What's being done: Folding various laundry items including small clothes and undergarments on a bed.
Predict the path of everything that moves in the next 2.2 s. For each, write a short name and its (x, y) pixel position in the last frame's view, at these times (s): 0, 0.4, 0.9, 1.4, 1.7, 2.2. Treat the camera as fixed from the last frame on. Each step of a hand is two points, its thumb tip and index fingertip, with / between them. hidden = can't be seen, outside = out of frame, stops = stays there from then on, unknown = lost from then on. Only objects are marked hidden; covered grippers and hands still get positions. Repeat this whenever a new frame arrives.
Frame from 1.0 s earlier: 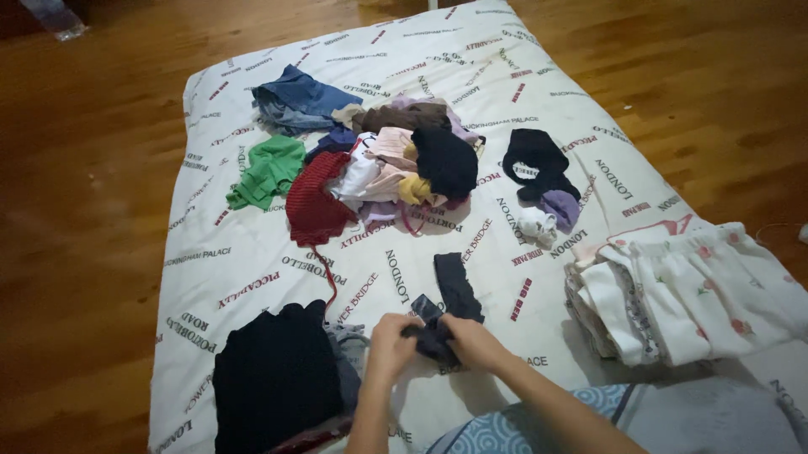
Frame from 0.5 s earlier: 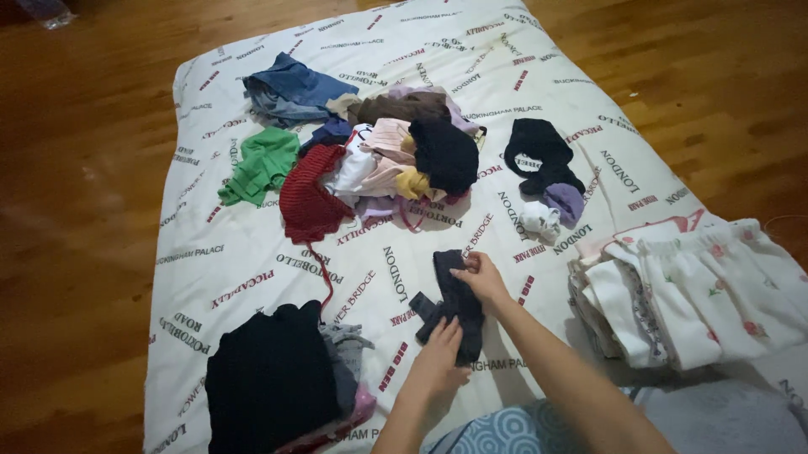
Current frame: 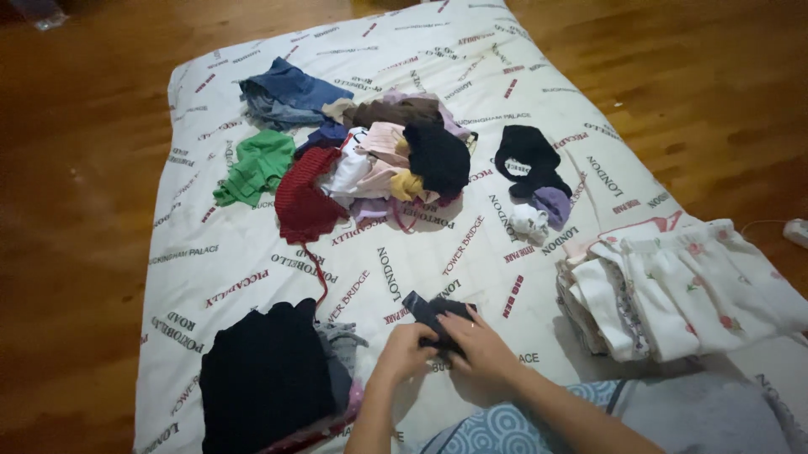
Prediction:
dark gray underwear: (439, 320) (422, 316) (397, 344) stops
small white garment: (529, 222) (529, 222) (529, 222) (536, 218) (529, 223) (417, 290)
left hand: (437, 358)/(438, 338) (387, 311)/(391, 298) (404, 340)/(403, 315) (417, 323)/(415, 310) (420, 319)/(414, 306) (375, 308)/(374, 293)
right hand: (457, 355)/(440, 323) (449, 328)/(436, 313) (403, 323)/(402, 312) (519, 241)/(522, 216) (527, 232)/(530, 213) (430, 286)/(424, 268)

